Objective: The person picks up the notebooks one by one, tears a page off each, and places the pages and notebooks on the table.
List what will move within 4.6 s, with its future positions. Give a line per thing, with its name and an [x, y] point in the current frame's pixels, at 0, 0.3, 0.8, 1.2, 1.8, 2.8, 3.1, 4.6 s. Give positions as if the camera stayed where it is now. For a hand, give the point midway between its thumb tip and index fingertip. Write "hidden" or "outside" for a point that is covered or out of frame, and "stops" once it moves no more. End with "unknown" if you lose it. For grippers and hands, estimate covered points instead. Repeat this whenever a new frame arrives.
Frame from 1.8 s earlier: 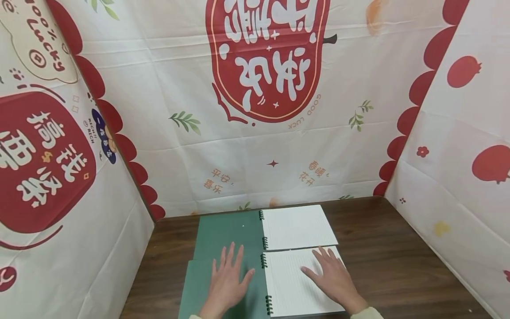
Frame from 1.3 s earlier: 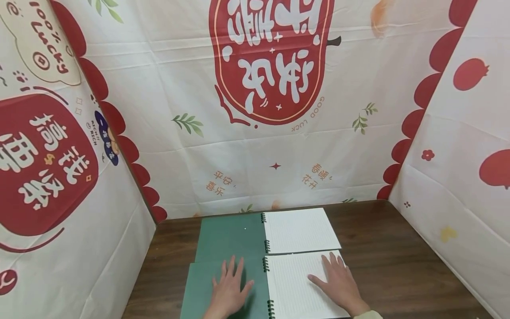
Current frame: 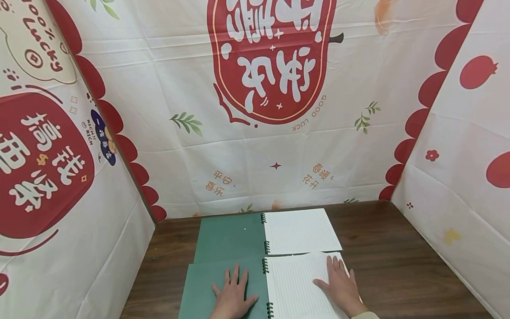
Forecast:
right hand: [331, 269] [329, 269] [326, 271] [324, 271] [326, 275] [328, 276] [329, 279] unknown

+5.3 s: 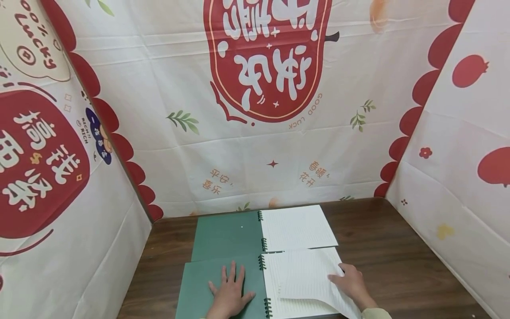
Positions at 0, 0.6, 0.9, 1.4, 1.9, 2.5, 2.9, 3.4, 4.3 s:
lined notebook page: [313, 278] [310, 272] [300, 272] [291, 275] [284, 278] [276, 285] stops
left hand: [258, 279] [262, 271] [268, 267] [266, 275] [255, 278] [247, 287] [244, 292] [242, 298] [242, 266]
right hand: [343, 270] [336, 265] [326, 266] [316, 267] [314, 261] [303, 275] [302, 283] [302, 286] [317, 249]

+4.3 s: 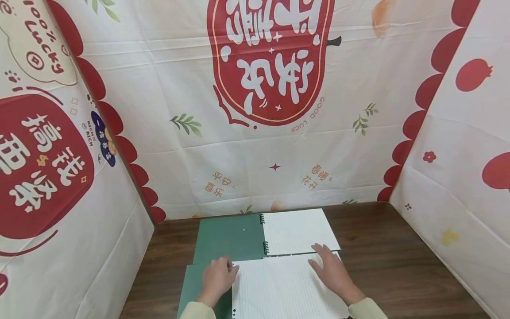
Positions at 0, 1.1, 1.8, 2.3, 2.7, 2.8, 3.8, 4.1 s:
left hand: [243, 269] [242, 242] [244, 248] [244, 248] unknown
right hand: [319, 253] [328, 237] [327, 239] [326, 238] [324, 234] [323, 233] [340, 236] [340, 237]

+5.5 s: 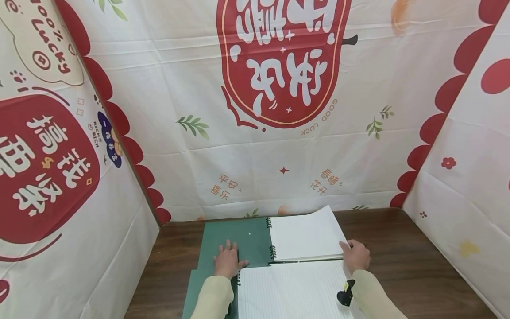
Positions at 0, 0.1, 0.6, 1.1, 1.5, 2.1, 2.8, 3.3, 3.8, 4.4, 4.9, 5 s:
white notebook page: [307, 234] [307, 234] [307, 233] [308, 233] [309, 233] [313, 233] [310, 235] [310, 234] [305, 232] [288, 232] [281, 237] [278, 238]
right hand: [352, 244] [352, 244] [353, 244] [353, 244] [355, 245] [358, 246] [356, 243] [353, 243] [349, 243] [335, 239] [321, 239] [321, 239]

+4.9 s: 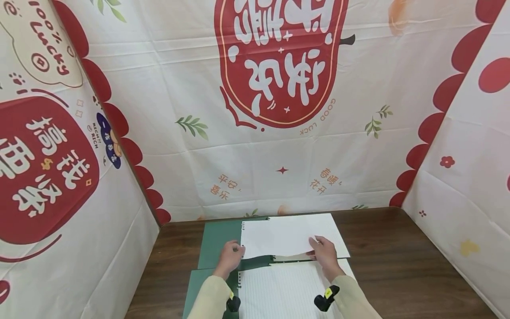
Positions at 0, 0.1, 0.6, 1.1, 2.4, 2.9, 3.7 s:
left hand: [252, 250] [251, 251] [248, 252] [249, 254] [261, 248] [267, 246] [270, 257]
right hand: [321, 238] [320, 239] [318, 244] [323, 247] [313, 244] [308, 244] [302, 260]

